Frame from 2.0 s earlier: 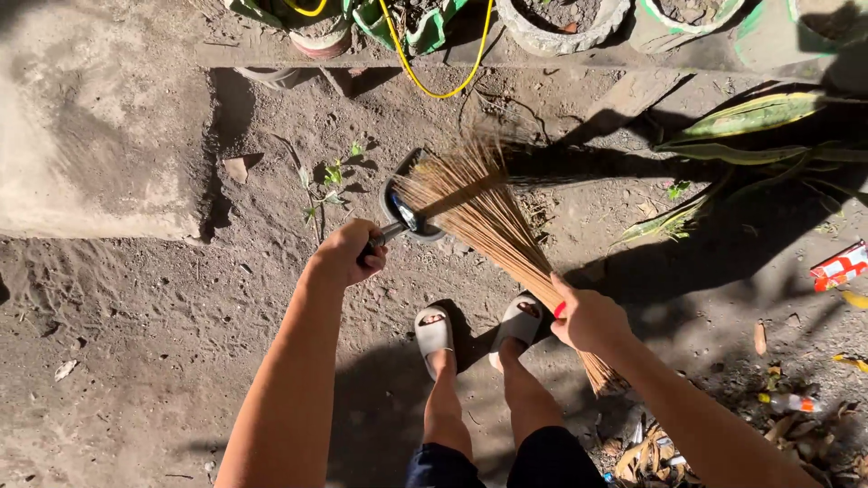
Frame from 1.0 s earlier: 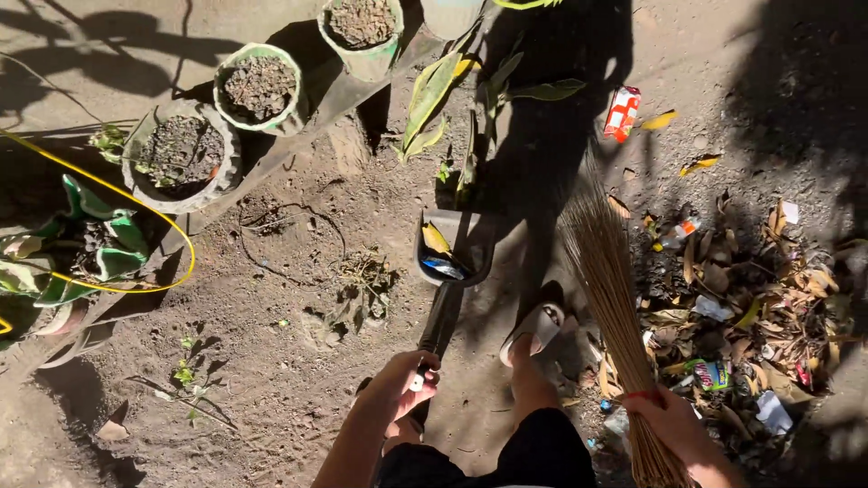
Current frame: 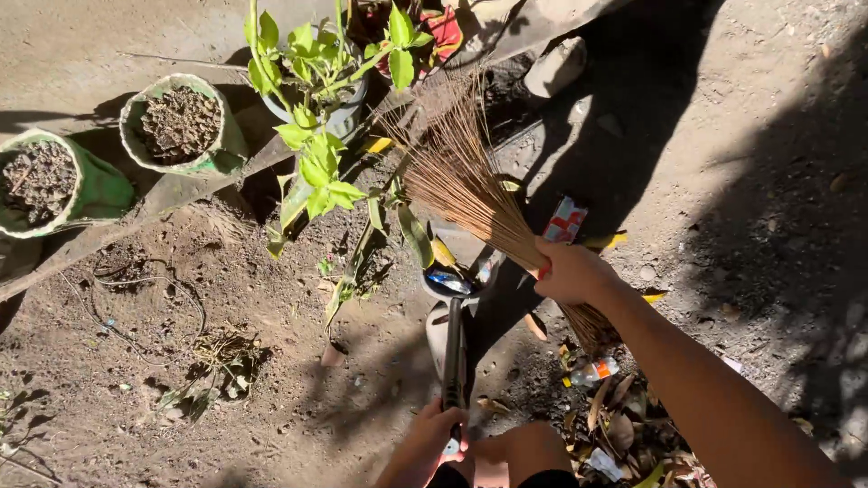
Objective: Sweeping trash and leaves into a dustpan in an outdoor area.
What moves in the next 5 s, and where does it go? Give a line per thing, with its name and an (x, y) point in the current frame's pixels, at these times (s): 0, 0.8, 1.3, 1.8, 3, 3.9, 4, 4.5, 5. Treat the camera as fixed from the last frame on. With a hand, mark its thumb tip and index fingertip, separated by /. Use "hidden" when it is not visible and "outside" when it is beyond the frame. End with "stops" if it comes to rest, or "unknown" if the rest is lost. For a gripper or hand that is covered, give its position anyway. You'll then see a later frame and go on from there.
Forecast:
stick broom with red band: (491, 217) (455, 153) (555, 115) (471, 128) (517, 161) (518, 137) (570, 120) (474, 139) (659, 119)
gray long-handled dustpan: (457, 268) (497, 189) (490, 166) (495, 185) (494, 213) (503, 200) (503, 201) (482, 217) (482, 218)
shiny blue wrapper: (449, 282) (498, 209) (486, 188) (494, 208) (493, 238) (509, 219) (509, 221) (488, 238) (486, 241)
small white wrapper scrap: (484, 271) (500, 205) (510, 163) (518, 186) (517, 215) (525, 194) (524, 195) (504, 213) (506, 217)
pale yellow leaf: (442, 253) (460, 198) (472, 162) (482, 184) (478, 215) (490, 204) (489, 205) (467, 224) (478, 224)
long yellow leaf: (378, 144) (378, 144) (378, 144) hidden (427, 125) (442, 104) stops
left hand: (463, 414)/(462, 410) (554, 312)/(553, 316) (545, 270)/(551, 278) (563, 267)/(567, 274) (552, 294)/(556, 299) (577, 280)/(586, 284) (563, 292)/(570, 294) (558, 298)/(564, 303) (559, 299)/(562, 302)
right hand: (542, 289)/(539, 234) (532, 197)/(504, 158) (614, 123)/(578, 99) (529, 154)/(502, 117) (575, 176)/(556, 164) (581, 146)/(546, 122) (640, 117)/(594, 99) (523, 155)/(501, 130) (742, 114)/(683, 94)

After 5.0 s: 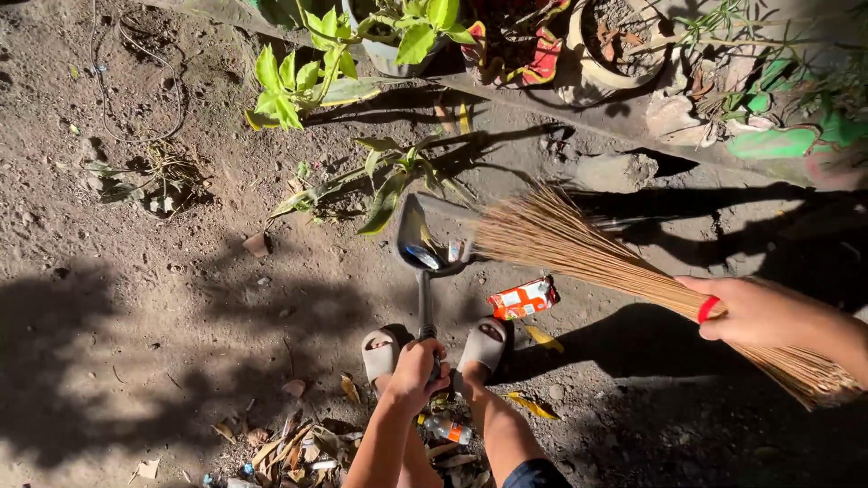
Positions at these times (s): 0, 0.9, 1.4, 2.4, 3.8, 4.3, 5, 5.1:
stick broom with red band: (637, 278) (746, 482) outside (559, 219) (519, 247) (541, 225) (567, 340) (537, 343)
gray long-handled dustpan: (434, 236) (453, 238) (447, 238) (439, 233) (428, 231) (420, 234) (439, 251) (436, 260)
shiny blue wrapper: (422, 256) (435, 256) (430, 255) (422, 251) (410, 246) (402, 253) (410, 259) (409, 267)
small white wrapper scrap: (454, 251) (469, 256) (465, 254) (455, 250) (444, 244) (436, 255) hidden hidden
pale yellow leaf: (427, 237) (441, 229) (435, 227) (425, 224) (414, 219) (406, 225) (435, 237) (434, 246)
long yellow leaf: (464, 118) (464, 118) (464, 118) (464, 118) (468, 110) (436, 176) (446, 270) (441, 283)
left hand: (436, 350)/(436, 354) (419, 339)/(423, 346) (424, 337)/(423, 343) (425, 337)/(426, 343) (416, 331)/(417, 339) (412, 335)/(415, 342) (393, 344)/(390, 356) (385, 369)/(396, 355)
right hand: (700, 331)/(673, 275) outside outside (578, 284)/(599, 248) (530, 302)/(556, 282) (575, 299)/(592, 268) (559, 416)/(574, 408) (527, 408)/(541, 404)

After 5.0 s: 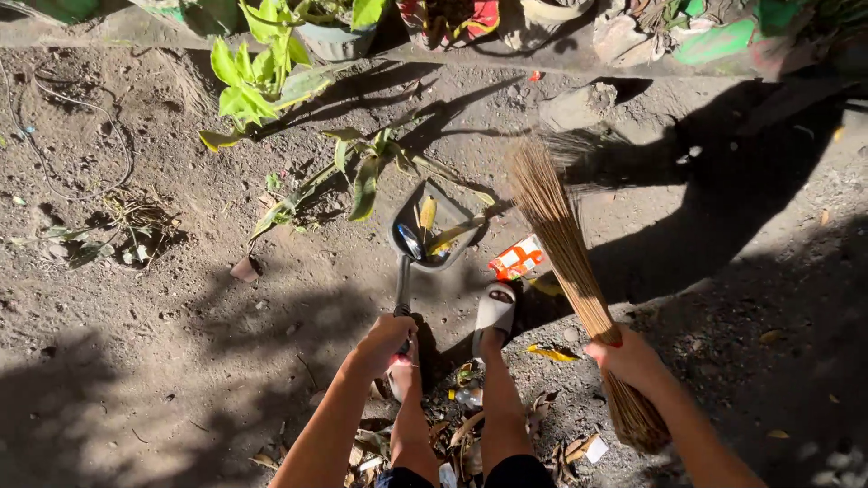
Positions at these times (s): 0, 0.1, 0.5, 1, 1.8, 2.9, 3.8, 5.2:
stick broom with red band: (576, 278) (549, 288) (539, 368) (551, 341) (527, 388) (514, 405) (383, 452) (487, 481)
gray long-handled dustpan: (434, 225) (433, 235) (438, 250) (416, 272) (413, 284) (338, 330) (374, 343) (466, 343)
orange and white wrapper: (517, 258) (517, 258) (517, 258) (526, 263) (395, 312) (329, 353) (356, 371) (431, 351)
shiny blue wrapper: (408, 240) (409, 247) (411, 248) (394, 271) (388, 279) (314, 318) (362, 331) (467, 329)
pale yellow leaf: (427, 213) (428, 222) (439, 237) (423, 261) (421, 265) hidden hidden hidden
long yellow leaf: (448, 237) (446, 250) (426, 274) (405, 297) (436, 315) hidden hidden hidden
yellow leaf: (545, 286) (545, 286) (545, 286) hidden hidden (425, 323) hidden (454, 334)
curled orange-yellow leaf: (552, 352) (552, 352) (552, 352) (552, 352) (552, 352) (552, 352) (552, 352) (486, 353)
left hand: (413, 325)/(413, 337) (412, 350)/(418, 334) (387, 349)/(381, 352) (375, 360)/(369, 361) (353, 372)/(348, 381) (246, 413)/(242, 418) (287, 417)/(282, 419) (381, 371)/(375, 378)
right hand: (586, 348)/(598, 339) (555, 351)/(566, 344) (561, 475)/(572, 462) (535, 388)/(548, 395) (521, 457)/(525, 457) (477, 464)/(490, 458) outside outside

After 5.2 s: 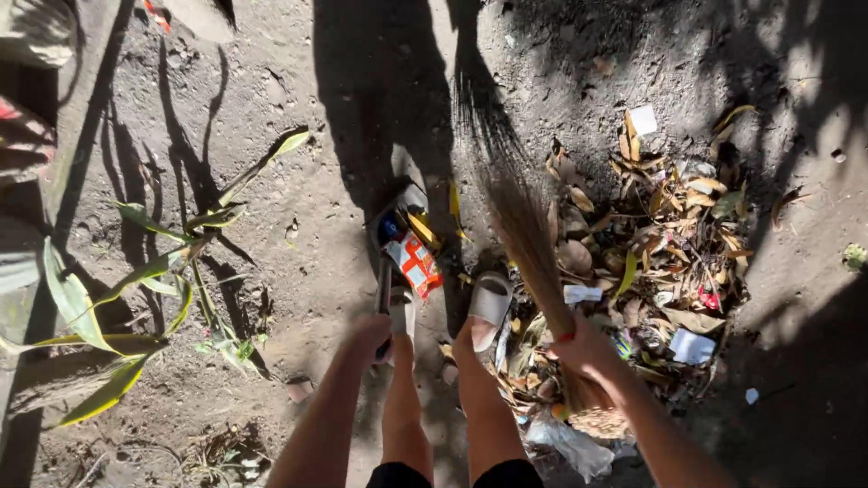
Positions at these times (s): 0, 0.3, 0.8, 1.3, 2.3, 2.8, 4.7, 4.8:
stick broom with red band: (540, 278) (457, 343) (460, 374) (533, 424) (447, 408) (489, 445) outside outside
gray long-handled dustpan: (404, 233) (396, 242) (347, 252) (353, 261) (358, 279) (394, 291) outside outside
orange and white wrapper: (415, 264) (390, 282) (334, 283) (340, 292) (338, 312) (376, 318) hidden hidden
shiny blue wrapper: (389, 226) (371, 230) (335, 238) (328, 251) (351, 265) (382, 273) hidden hidden
pale yellow leaf: hidden hidden (365, 252) (353, 247) (371, 279) (405, 280) hidden hidden
yellow leaf: (422, 228) (407, 233) (379, 244) (367, 249) (379, 285) (413, 289) hidden hidden
curled orange-yellow leaf: (454, 203) (399, 222) (368, 247) (351, 235) (363, 262) (398, 268) hidden hidden
small plastic bottle with orange label: (482, 268) (482, 268) (492, 273) (519, 309) (554, 324) hidden hidden hidden
left hand: (387, 332)/(386, 343) (360, 330)/(356, 345) (230, 350)/(228, 354) (243, 328)/(236, 338) (217, 317)/(197, 326) (285, 323)/(275, 333) outside outside
right hand: (550, 354)/(560, 332) (492, 451)/(502, 409) (464, 438)/(460, 459) (534, 471)/(522, 474) (419, 475)/(416, 466) outside outside outside

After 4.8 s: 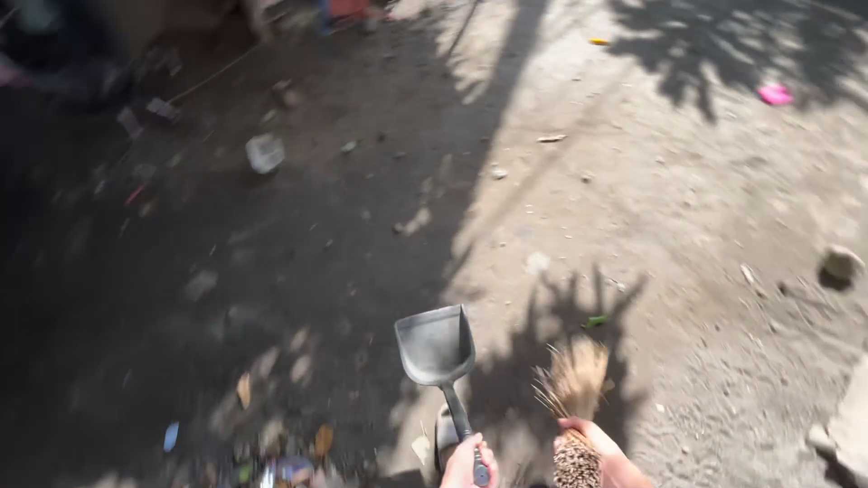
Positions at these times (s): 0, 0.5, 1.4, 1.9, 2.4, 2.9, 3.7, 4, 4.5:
stick broom with red band: (576, 404) (599, 239) (801, 135) outside outside outside outside outside outside
gray long-handled dustpan: (435, 344) (533, 205) (732, 118) outside outside outside outside outside outside
left hand: (467, 429)/(469, 442) (533, 264)/(535, 274) (694, 162)/(686, 155) (835, 83)/(836, 80) outside outside outside outside outside
right hand: (558, 422)/(561, 431) (588, 277)/(587, 283) (776, 147)/(767, 150) outside outside outside outside outside outside

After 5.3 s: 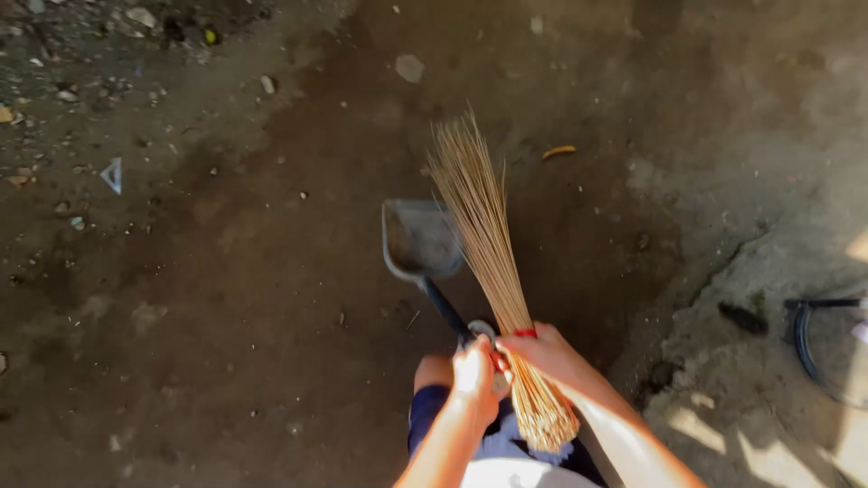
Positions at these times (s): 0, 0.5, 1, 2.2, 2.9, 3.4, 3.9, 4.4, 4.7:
stick broom with red band: (499, 278) (568, 23) outside outside outside outside outside outside outside
gray long-handled dustpan: (420, 240) outside outside outside outside outside outside outside outside
left hand: (485, 337)/(495, 349) (532, 90)/(531, 102) outside outside outside outside outside outside outside
right hand: (502, 342)/(501, 344) (553, 70)/(554, 72) outside outside outside outside outside outside outside

